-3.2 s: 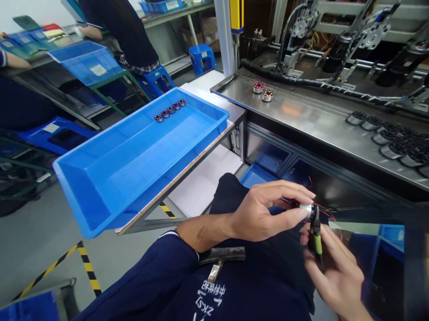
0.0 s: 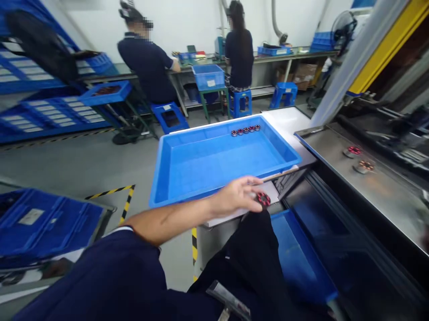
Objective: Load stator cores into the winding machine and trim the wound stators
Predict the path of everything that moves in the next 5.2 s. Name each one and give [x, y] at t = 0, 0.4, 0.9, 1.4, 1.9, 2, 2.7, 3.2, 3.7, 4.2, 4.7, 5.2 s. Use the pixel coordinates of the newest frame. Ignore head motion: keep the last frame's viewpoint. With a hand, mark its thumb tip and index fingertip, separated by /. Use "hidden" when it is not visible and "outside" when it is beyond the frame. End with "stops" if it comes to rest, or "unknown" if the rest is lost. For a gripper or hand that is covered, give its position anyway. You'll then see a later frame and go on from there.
red-wound stator: [263, 199] [229, 136] stops
red-wound stator: [353, 152] [353, 152] [353, 152] [351, 152] [415, 268] outside outside outside outside outside outside outside
green-handled wire cutters: hidden hidden hidden [411, 205] [428, 220] stops
left hand: [264, 208]/[262, 183] [233, 130]/[230, 130] [260, 131]/[257, 122] [352, 159]/[362, 137] [402, 273]/outside unknown

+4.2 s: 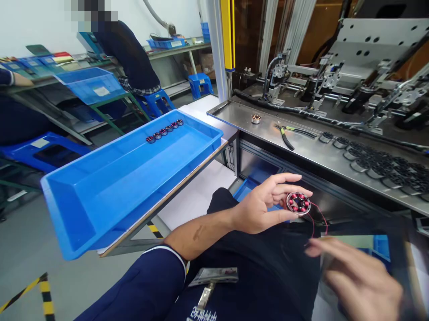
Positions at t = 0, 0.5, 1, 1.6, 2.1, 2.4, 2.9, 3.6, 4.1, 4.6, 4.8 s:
red-wound stator: [298, 203] [300, 216] [307, 227] [296, 221] [292, 222] [296, 228] [292, 221] [297, 229] [304, 234] [306, 236] [311, 236]
left hand: [301, 222]/[305, 181] [302, 242]/[302, 190] [305, 248]/[313, 219] [308, 242]/[307, 213] [299, 238]/[301, 215] [300, 242]/[305, 221] [301, 239]/[302, 214] [300, 249]/[307, 222] [310, 259]/[316, 231] [319, 259]/[317, 231] [322, 267]/[322, 230]
right hand: [320, 255]/[307, 239] [308, 254]/[315, 269] [317, 233]/[321, 240] [313, 233]/[314, 233] [309, 225]/[306, 224] [312, 220]/[311, 224] [308, 231]/[310, 237] [309, 242]/[315, 237] [306, 254]/[328, 241] [312, 247]/[310, 258] [321, 249]/[321, 257]

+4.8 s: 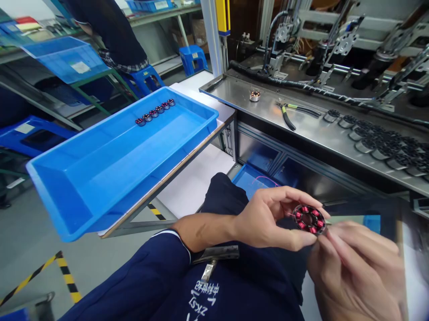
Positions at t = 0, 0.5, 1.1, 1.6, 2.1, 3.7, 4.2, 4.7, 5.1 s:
red-wound stator: [310, 219] [310, 215] [314, 213] [313, 211] [318, 220] [318, 221] [303, 209] [305, 198] [308, 200]
left hand: [321, 250]/[323, 214] [321, 251]/[317, 201] [299, 226]/[300, 215] [313, 236]/[299, 204] [322, 223]/[314, 207] [316, 204]/[321, 226] [290, 185]/[307, 188] [311, 219]/[296, 185] [315, 223]/[306, 196]
right hand: [318, 232]/[318, 239] [325, 221]/[322, 224] [330, 216]/[325, 222] [333, 217]/[330, 225] [329, 235]/[336, 229] unknown

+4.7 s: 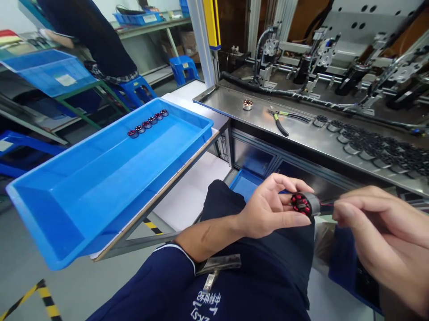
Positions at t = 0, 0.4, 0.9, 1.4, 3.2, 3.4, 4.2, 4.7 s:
red-wound stator: [304, 204] [308, 206] [307, 195] [325, 215] [306, 220] [296, 217] [239, 172] [254, 178]
green-handled wire cutters: [279, 117] [279, 117] [279, 117] [279, 117] [279, 117] [279, 117] [280, 117] [286, 145]
left hand: [312, 225]/[295, 191] [316, 228]/[305, 202] [312, 217]/[296, 194] [316, 246]/[316, 186] [313, 231]/[321, 220] [306, 230]/[312, 217] [245, 170]/[248, 167] [261, 187]/[263, 170]
right hand: [333, 207]/[335, 215] [332, 209]/[333, 215] [306, 212]/[302, 229] [307, 222]/[319, 204] unknown

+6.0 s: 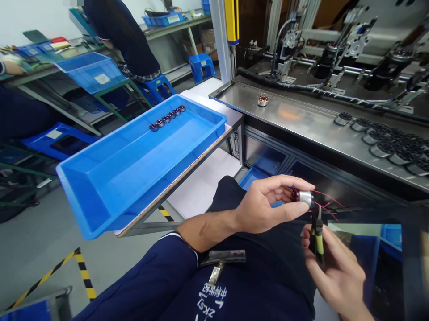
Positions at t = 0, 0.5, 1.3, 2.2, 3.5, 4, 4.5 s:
red-wound stator: [303, 198] [303, 205] [304, 210] [306, 211] [210, 159] [141, 132] [145, 131]
green-handled wire cutters: [318, 235] [314, 235] [320, 229] [326, 253] hidden hidden [293, 113]
left hand: [313, 210]/[316, 194] [311, 210]/[315, 205] [312, 220]/[314, 212] [306, 219]/[318, 206] [212, 165]/[204, 146] [144, 126]/[139, 127] [170, 111]/[162, 102]
right hand: [307, 247]/[314, 221] [305, 246]/[314, 220] [310, 243]/[319, 217] [321, 281]/[318, 239] unknown

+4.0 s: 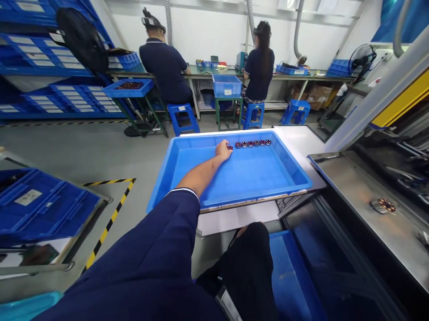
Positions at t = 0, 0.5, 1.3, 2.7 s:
copper-wound stator: [383, 206] [383, 206] [412, 261] outside
left hand: [235, 145]/[231, 143] [264, 148]/[263, 139] outside unknown

